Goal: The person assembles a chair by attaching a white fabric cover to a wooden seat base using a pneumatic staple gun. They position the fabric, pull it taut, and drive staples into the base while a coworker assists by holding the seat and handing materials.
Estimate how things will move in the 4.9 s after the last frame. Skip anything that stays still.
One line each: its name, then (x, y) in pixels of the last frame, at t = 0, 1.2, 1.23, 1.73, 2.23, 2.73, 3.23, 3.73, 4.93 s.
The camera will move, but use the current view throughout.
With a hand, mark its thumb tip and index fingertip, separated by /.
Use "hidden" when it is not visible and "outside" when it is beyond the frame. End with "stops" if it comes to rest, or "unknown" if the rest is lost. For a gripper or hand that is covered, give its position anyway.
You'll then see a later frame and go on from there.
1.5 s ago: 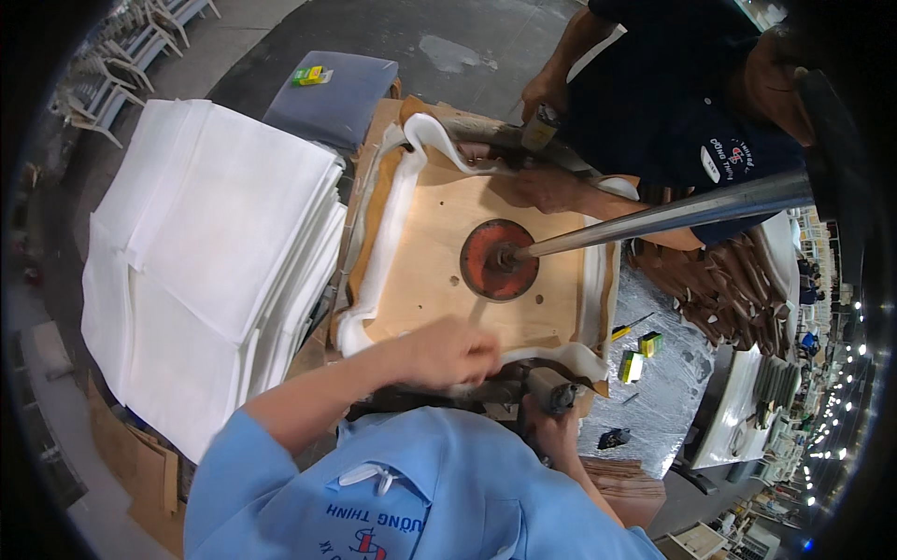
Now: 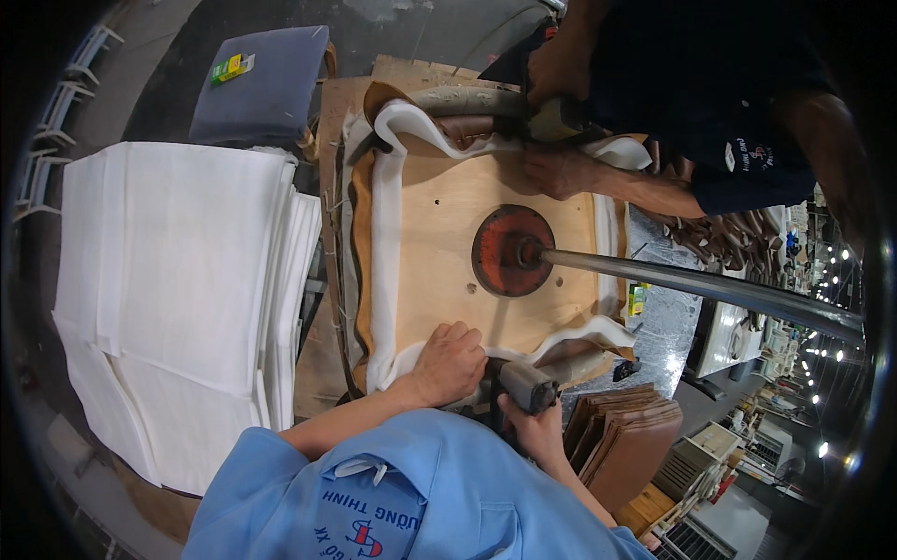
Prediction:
grey pneumatic staple gun: (524, 388) (584, 372) (584, 371) (586, 359) (578, 361) (571, 365) (565, 370) (557, 372) (545, 376)
left hand: (483, 365)/(476, 363) (543, 352)/(537, 344) (544, 351)/(537, 343) (540, 351)/(533, 346) (535, 352)/(528, 348) (528, 353)/(523, 347) (522, 355)/(517, 343) (518, 352)/(513, 345) (512, 342)/(509, 338)
right hand: (501, 397)/(509, 384) (567, 380)/(570, 369) (567, 378)/(570, 368) (567, 366)/(573, 358) (561, 368)/(564, 360) (553, 374)/(557, 363) (547, 380)/(551, 370) (539, 383)/(542, 370) (526, 386)/(530, 376)

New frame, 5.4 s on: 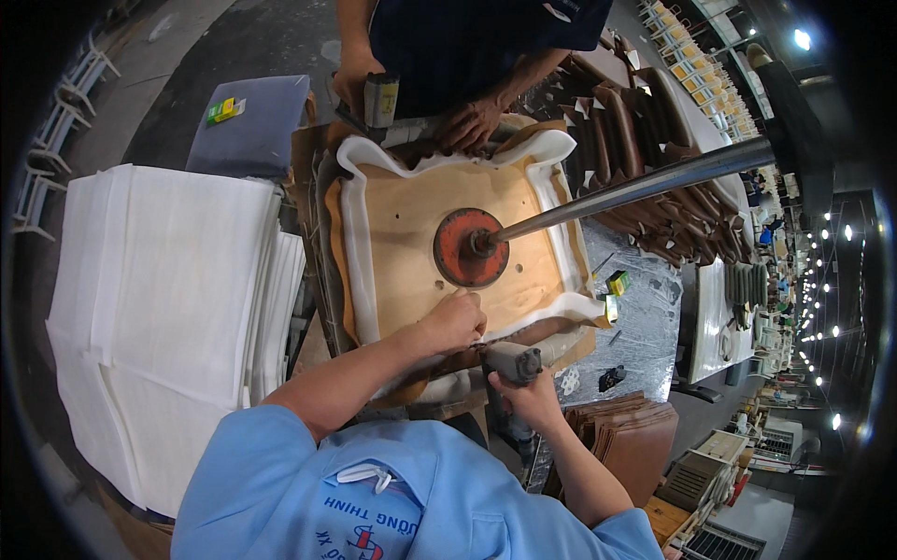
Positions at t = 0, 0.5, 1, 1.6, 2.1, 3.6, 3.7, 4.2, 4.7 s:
grey pneumatic staple gun: (512, 367) (498, 399) (542, 385) (509, 418) (528, 406) (543, 367) (543, 364) (544, 356) (533, 378)
left hand: (477, 336)/(477, 332) (358, 289)/(362, 282) (357, 347)/(375, 321) (395, 356)/(396, 345) (490, 378)/(477, 365) (506, 351)/(500, 349) (507, 351)/(500, 348) (510, 347)/(501, 347) (443, 367)/(437, 356)
right hand: (490, 375)/(496, 367) (480, 404)/(503, 373) (526, 387)/(554, 361) (486, 425)/(506, 398) (510, 406)/(536, 385) (526, 372)/(528, 367) (525, 369)/(527, 365) (525, 363)/(529, 361) (513, 385)/(528, 360)

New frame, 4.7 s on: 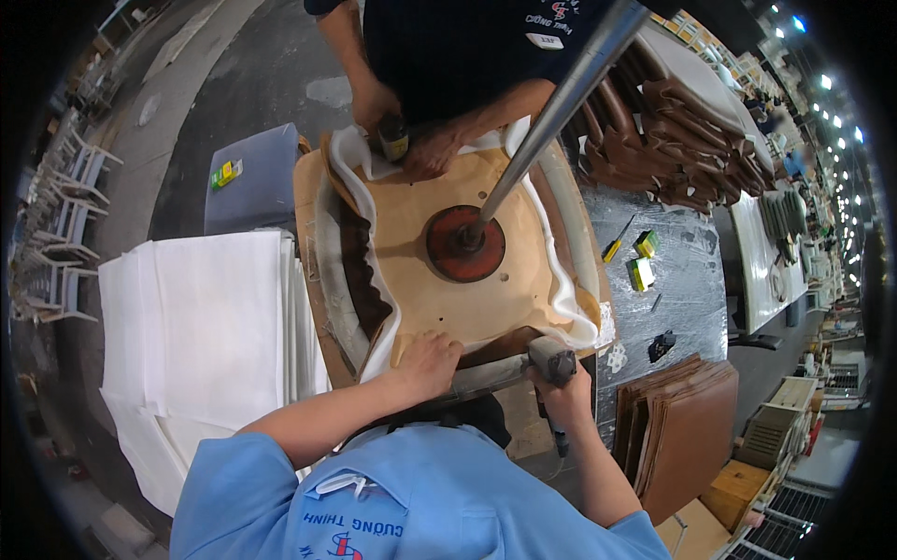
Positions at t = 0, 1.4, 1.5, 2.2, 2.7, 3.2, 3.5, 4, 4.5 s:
grey pneumatic staple gun: (552, 364) (503, 351) (503, 350) (504, 361) (561, 359) (552, 341) (551, 336) (547, 340) (536, 343)
left hand: (459, 367)/(451, 357) (472, 352)/(466, 351) (472, 352)/(467, 351) (470, 351)/(466, 343) (521, 344)/(516, 328) (519, 337)/(520, 326) (513, 338)/(519, 319) (508, 341)/(511, 320) (499, 348)/(498, 329)
right hand: (531, 375)/(545, 346) (480, 362)/(490, 360) (481, 362)/(491, 361) (484, 372)/(498, 350) (539, 364)/(544, 360) (534, 350)/(543, 350) (532, 347)/(542, 346) (526, 351)/(538, 343) (515, 355)/(527, 343)

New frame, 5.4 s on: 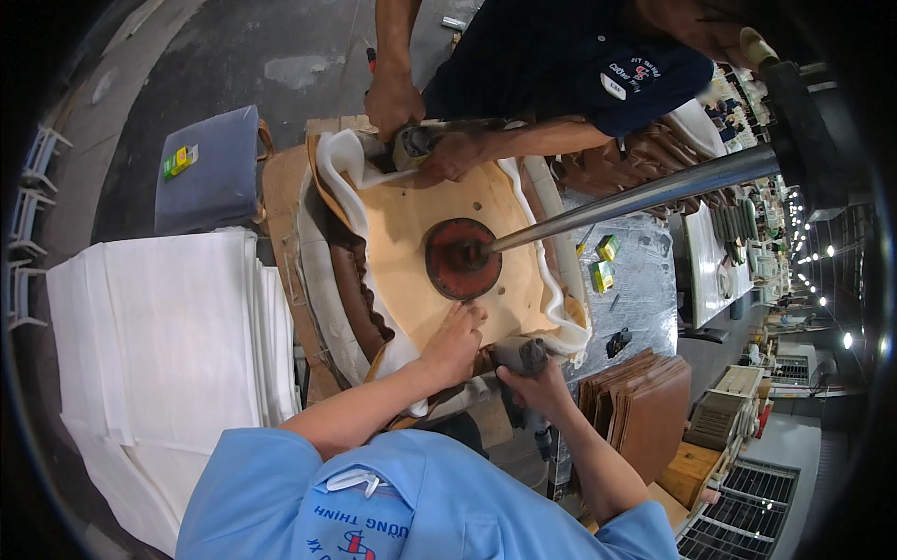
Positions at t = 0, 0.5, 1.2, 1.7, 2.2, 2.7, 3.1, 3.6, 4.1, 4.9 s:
grey pneumatic staple gun: (520, 358) (517, 366) (506, 378) (577, 425) (582, 345) (581, 332) stops
wooden seat with white padding and brown leather cover: (451, 266) (451, 266) (449, 263) (443, 265) (423, 266) (420, 274) (426, 265) (432, 249) (446, 250) (430, 249)
left hand: (473, 353)/(476, 337) (467, 342)/(471, 337) (466, 334)/(477, 325) (497, 399)/(500, 373) (464, 384)/(465, 366) (473, 382)/(477, 362) (475, 381)/(477, 365) (484, 390)/(484, 386) (370, 393)/(365, 383) (352, 337)/(311, 318)
right hand: (500, 370)/(508, 363) (494, 373)/(502, 369) (485, 393)/(499, 367) (568, 419)/(574, 414) (586, 331)/(587, 330) (594, 318)/(590, 318) (600, 314)/(605, 313) (554, 341)/(565, 328) (513, 340)/(522, 323) (562, 286)/(563, 281)

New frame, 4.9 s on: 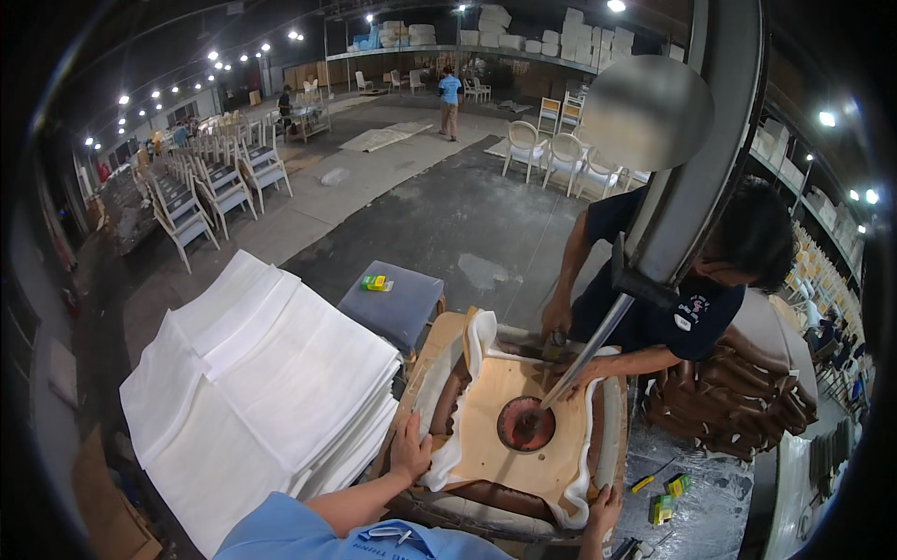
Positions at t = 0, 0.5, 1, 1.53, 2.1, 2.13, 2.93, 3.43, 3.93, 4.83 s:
square padded swivel seat mold: (510, 434) (519, 433) (520, 435) (525, 435) (522, 439) (523, 438) (537, 458) (558, 473) (575, 474) (579, 474)
left hand: (432, 434)/(416, 406) (433, 433)/(420, 404) (432, 432)/(417, 404) (433, 430)/(420, 401) (429, 430)/(417, 404) (428, 430)/(417, 404) (493, 512)/(511, 492) (500, 538)/(525, 521) (506, 534)/(520, 507) (513, 531)/(528, 507)
right hand: (607, 485)/(613, 486) (611, 486)/(617, 483) (609, 486)/(614, 482) (609, 484)/(615, 482) (608, 492)/(612, 487) (609, 492)/(612, 488) outside outside outside outside

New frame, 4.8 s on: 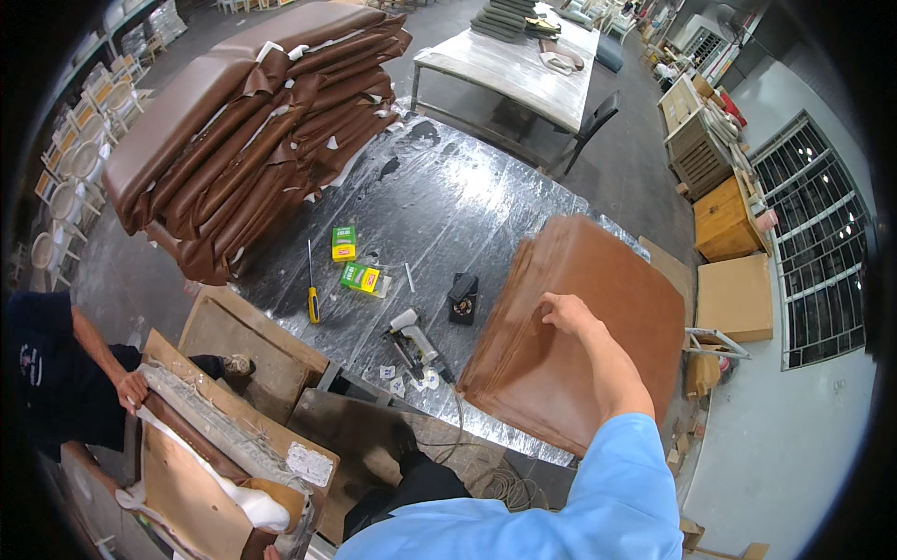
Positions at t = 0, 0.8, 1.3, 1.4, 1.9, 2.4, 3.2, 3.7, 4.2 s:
square padded swivel seat mold: (235, 469) (203, 495) (203, 495) (203, 495) (197, 530) (216, 550) (219, 557) outside (201, 552)
brown leather sheet: (603, 322) (697, 346) (796, 472) hidden (413, 522) (334, 503) outside outside outside
left hand: (300, 536)/(274, 519) (299, 489)/(281, 466) (411, 456)/(402, 417) (492, 444)/(492, 389) (310, 475)/(279, 460) (305, 487)/(280, 471) (317, 515)/(292, 498) (318, 525)/(292, 512) (300, 530)/(279, 521)
right hand: (544, 321)/(540, 305) (563, 320)/(580, 313) (579, 351)/(576, 343) (552, 398)/(547, 391) (593, 333)/(575, 317) (459, 352)/(462, 336) (549, 463)/(557, 450) (589, 537)/(604, 529) outside

